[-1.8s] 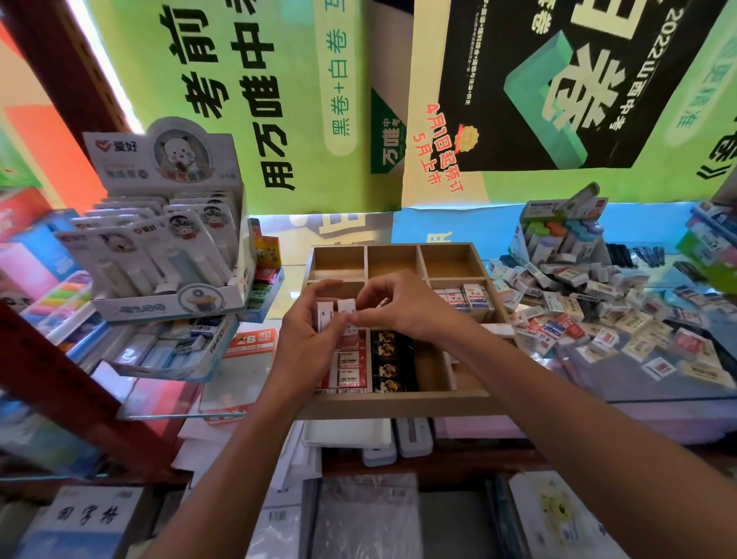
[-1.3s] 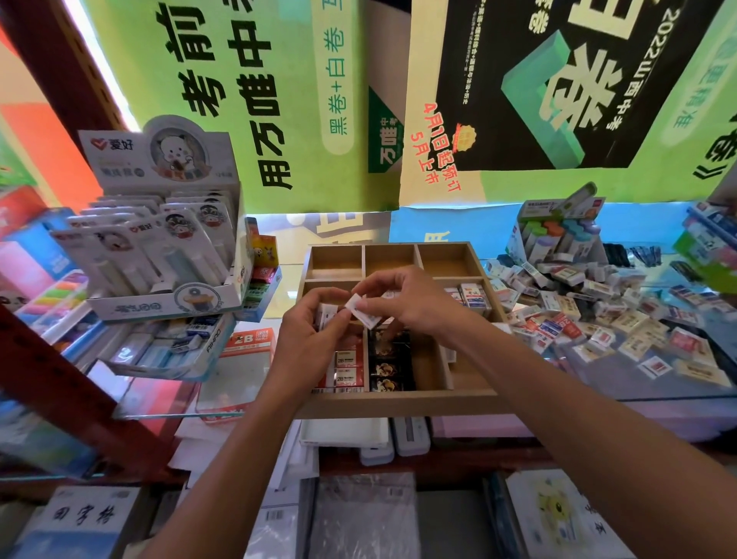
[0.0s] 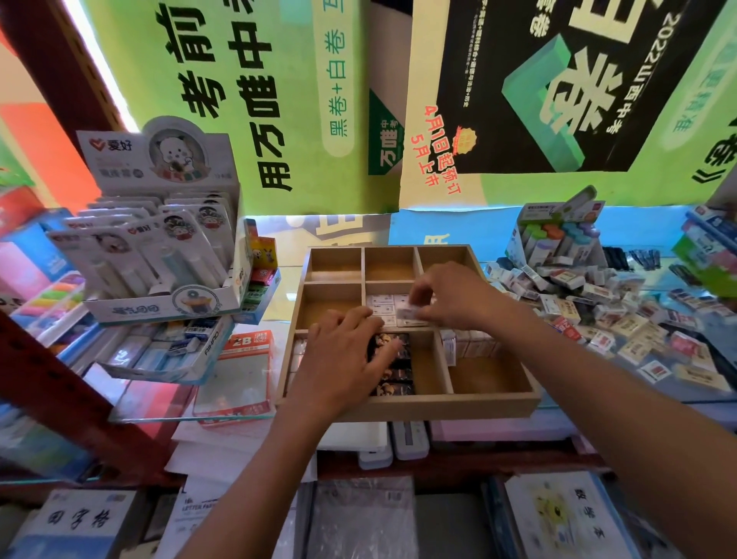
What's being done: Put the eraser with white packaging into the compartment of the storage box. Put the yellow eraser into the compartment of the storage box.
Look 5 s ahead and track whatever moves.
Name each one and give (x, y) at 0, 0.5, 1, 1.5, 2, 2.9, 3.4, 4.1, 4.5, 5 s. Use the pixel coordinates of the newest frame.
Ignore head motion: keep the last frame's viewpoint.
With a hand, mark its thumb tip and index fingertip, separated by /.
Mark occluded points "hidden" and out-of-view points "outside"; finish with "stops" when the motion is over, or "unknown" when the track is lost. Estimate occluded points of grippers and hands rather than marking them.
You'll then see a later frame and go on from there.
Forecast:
white-wrapped eraser: (408, 309) (413, 315) (412, 314) (410, 312) (408, 311) (443, 319) (408, 331) (408, 334) stops
left hand: (394, 338)/(383, 315) (404, 348)/(388, 322) (405, 347)/(390, 319) (406, 348)/(388, 323) (407, 363)/(388, 320) (415, 363)/(382, 335) (388, 371)/(372, 335) (405, 361)/(377, 342) stops
right hand: (404, 315)/(407, 309) (421, 318)/(414, 325) (418, 317)/(407, 324) (423, 320)/(409, 326) (404, 304)/(409, 301) (445, 306)/(440, 307) (402, 324)/(399, 319) (405, 322)/(394, 323) (405, 336)/(398, 339) (406, 337)/(402, 339)

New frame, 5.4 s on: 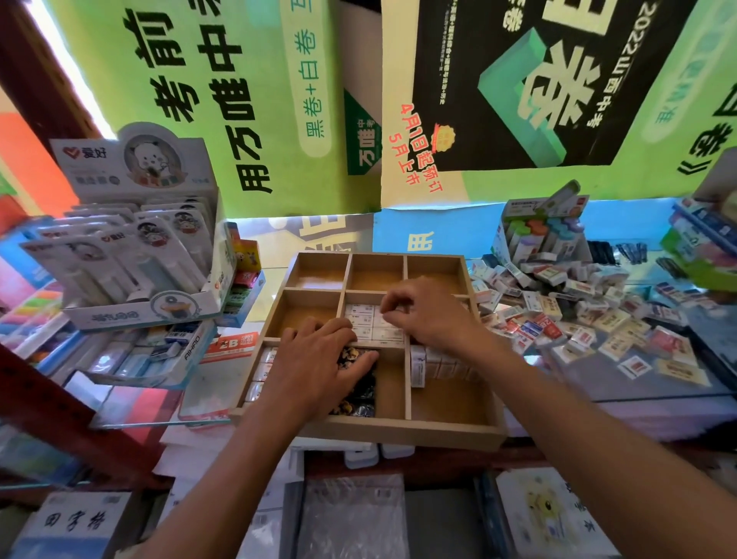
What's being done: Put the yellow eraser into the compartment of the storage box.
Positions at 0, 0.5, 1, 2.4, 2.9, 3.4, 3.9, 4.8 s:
white eraser with blue and red sleeve: hidden hidden hidden (625, 299) (449, 308) (443, 299) (438, 310) (463, 317)
white eraser with blue and red sleeve: hidden hidden hidden hidden (397, 308) (363, 310) (373, 313) (475, 287)
white eraser with blue and red sleeve: hidden hidden hidden hidden (430, 330) (389, 315) (393, 321) (406, 311)
left hand: (376, 354)/(358, 337) (437, 358)/(437, 338) (630, 406)/(612, 381) (600, 305)/(615, 301) (425, 302)/(429, 297) (375, 295)/(379, 302) (385, 302)/(391, 306) (407, 297)/(425, 293)
right hand: (388, 316)/(387, 315) (586, 367)/(588, 373) (674, 389)/(664, 382) (593, 316)/(610, 302) (442, 316)/(449, 309) (439, 296)/(423, 289) (433, 313)/(421, 297) (484, 275)/(481, 275)

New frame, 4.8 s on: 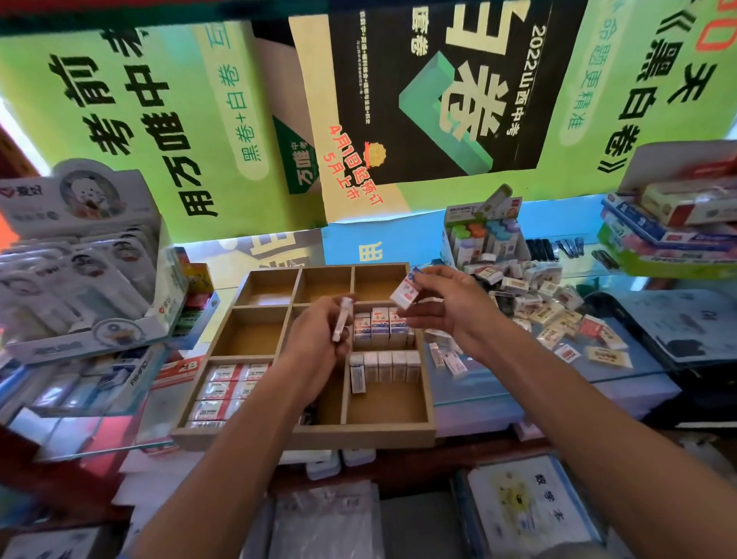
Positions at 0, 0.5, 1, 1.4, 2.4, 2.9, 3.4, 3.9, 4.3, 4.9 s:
white eraser with blue and red sleeve: (405, 292) (419, 293) (430, 307) (404, 309) (403, 306) (363, 305) (382, 316) (372, 342) (375, 343) (380, 345)
white eraser with blue and red sleeve: (342, 319) (364, 292) (361, 316) stops
left hand: (342, 306)/(360, 301) (365, 292)/(360, 275) (368, 305)/(367, 300) (377, 338)/(363, 300) (368, 324)/(359, 306) (365, 321)/(362, 312) (372, 338)/(358, 309) (368, 338)/(357, 309) (375, 345)/(362, 312) (361, 339)/(361, 310)
right hand: (412, 280)/(410, 279) (427, 298)/(431, 282) (433, 299)/(439, 280) (401, 302)/(408, 287) (390, 293)/(389, 302) (356, 305)/(362, 304) (391, 317)/(385, 310) (371, 338)/(368, 337) (376, 339)/(366, 341) (395, 336)/(384, 345)

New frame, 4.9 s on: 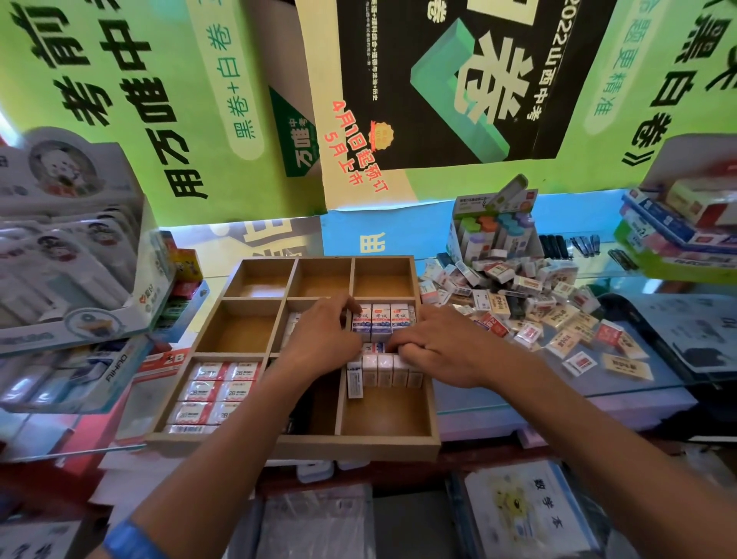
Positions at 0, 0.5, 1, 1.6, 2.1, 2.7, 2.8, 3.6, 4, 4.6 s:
white eraser with blue and red sleeve: (380, 347) (381, 347) (381, 342) (378, 343) (380, 337) (422, 296) (411, 312) (374, 322) (370, 337) (371, 345)
left hand: (360, 339)/(360, 307) (357, 327)/(359, 311) (357, 333)/(364, 330) (354, 335)/(360, 338) (354, 336)/(360, 333) (400, 334)/(371, 295) (399, 335)/(371, 296) (348, 430)/(337, 406) (349, 445)/(325, 440) (349, 445)/(325, 437)
right hand: (397, 339)/(385, 347) (393, 332)/(391, 356) (388, 339)/(382, 328) (381, 348)/(378, 332) (391, 329)/(392, 320) (432, 303)/(440, 302) (424, 306)/(430, 305) (362, 320)/(378, 317) (377, 349)/(385, 333) (379, 332)/(391, 329)

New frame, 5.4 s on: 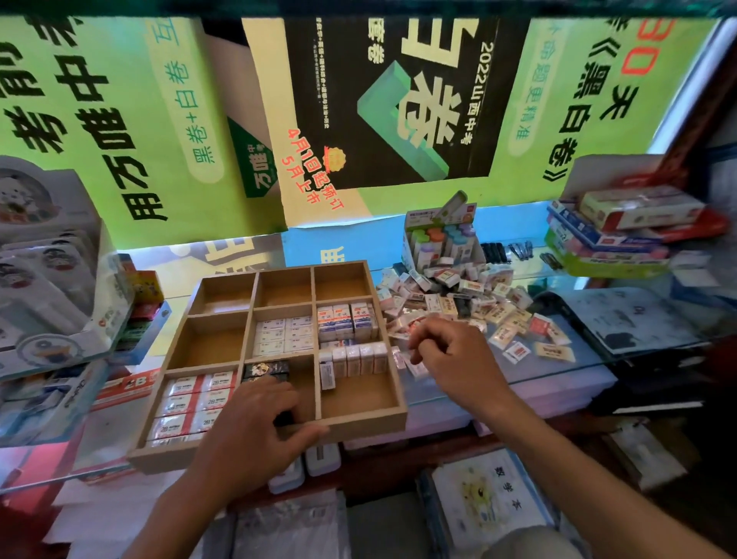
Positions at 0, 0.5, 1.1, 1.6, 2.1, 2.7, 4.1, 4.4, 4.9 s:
yellow eraser: (554, 352) (554, 352) (554, 352) (562, 346) (593, 317) (387, 361) (247, 335) (194, 340) (116, 477)
yellow eraser: hidden hidden hidden hidden hidden (371, 358) (255, 365) (201, 372) (126, 538)
yellow eraser: hidden hidden hidden hidden hidden hidden (225, 356) (169, 363) (76, 512)
left hand: (329, 426)/(303, 431) (466, 360)/(461, 357) (497, 360)/(507, 354) (516, 331)/(507, 328) (498, 317)/(494, 315) (383, 336)/(405, 330) (258, 342)/(257, 332) (205, 349)/(199, 345) (139, 487)/(117, 483)
right hand: (424, 343)/(409, 354) (500, 383)/(495, 382) (566, 346)/(569, 340) (542, 352)/(557, 338) (562, 320)/(591, 316) (421, 328)/(422, 300) (242, 384)/(250, 360) (255, 461)/(251, 448) (289, 446)/(277, 432)

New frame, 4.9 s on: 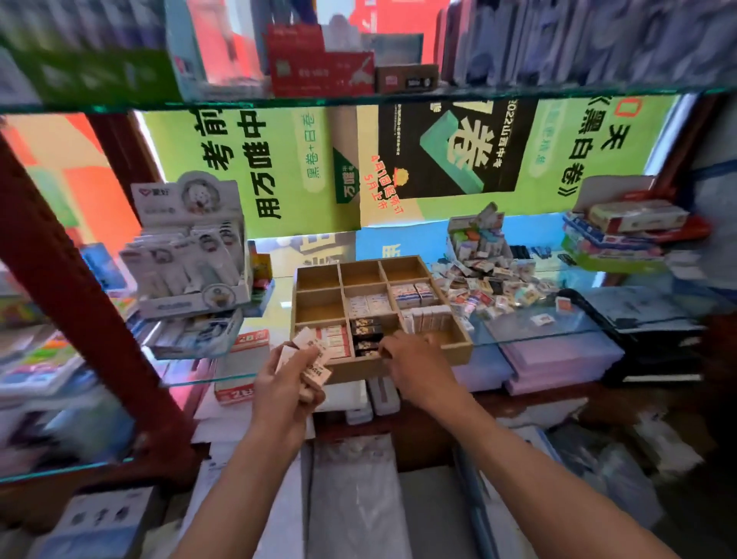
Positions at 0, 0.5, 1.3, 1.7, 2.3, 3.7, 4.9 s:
yellow eraser: (309, 341) (303, 299) (306, 312) (304, 311) (302, 310) (302, 310) hidden
yellow eraser: (317, 372) (284, 309) hidden hidden (318, 306) (313, 307) hidden
yellow eraser: (288, 358) hidden hidden hidden (270, 323) (335, 302) hidden
yellow eraser: hidden hidden hidden hidden hidden (259, 309) (267, 297)
left hand: (318, 351)/(308, 345) (310, 309)/(305, 300) (282, 311)/(277, 304) (263, 295)/(268, 296) (263, 297)/(273, 301) (265, 315)/(267, 298) (272, 294)/(287, 295)
right hand: (386, 357)/(377, 349) (305, 300)/(306, 293) (304, 305)/(308, 307) (264, 317)/(266, 308) (312, 309)/(323, 306) (329, 300)/(329, 297) (273, 299)/(274, 294)

